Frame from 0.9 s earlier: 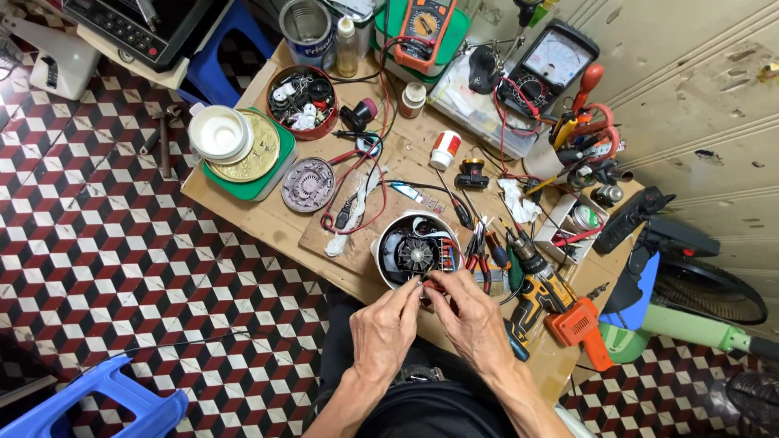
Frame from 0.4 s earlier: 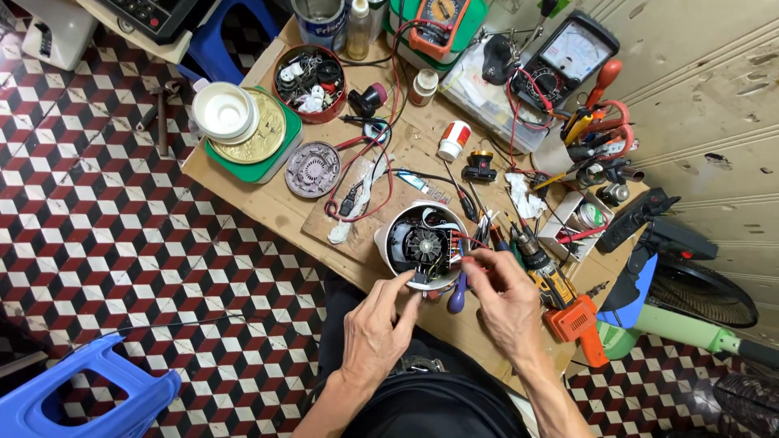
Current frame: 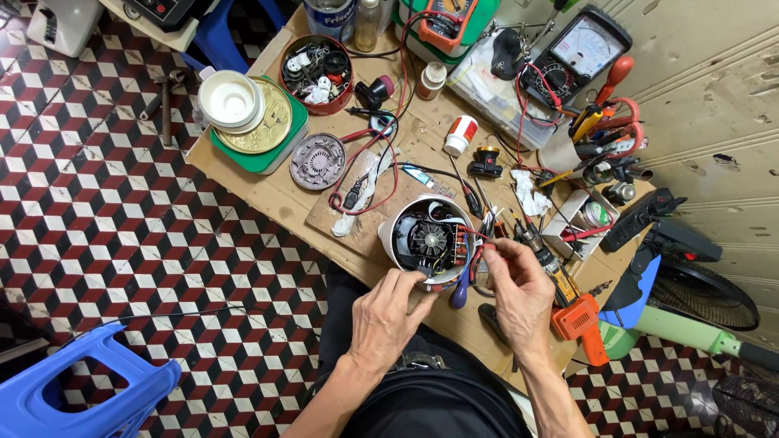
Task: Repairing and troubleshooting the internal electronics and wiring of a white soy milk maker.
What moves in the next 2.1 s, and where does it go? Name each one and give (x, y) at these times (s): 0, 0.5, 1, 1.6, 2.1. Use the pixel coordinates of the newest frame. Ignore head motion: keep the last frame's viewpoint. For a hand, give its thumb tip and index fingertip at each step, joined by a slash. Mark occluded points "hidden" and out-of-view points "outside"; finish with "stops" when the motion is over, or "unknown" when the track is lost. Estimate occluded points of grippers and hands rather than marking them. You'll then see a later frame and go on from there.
red wires with white connector: (480, 242) (462, 254) (442, 266) (456, 261) (437, 265)
left hand: (432, 295)/(420, 279) (434, 297)/(419, 283) (418, 293)/(403, 269) (429, 300)/(428, 293) (424, 289)/(414, 265)
right hand: (489, 255)/(489, 244) (468, 265)/(469, 253) (440, 273)/(446, 263) (455, 269)/(459, 253) (439, 274)/(445, 262)

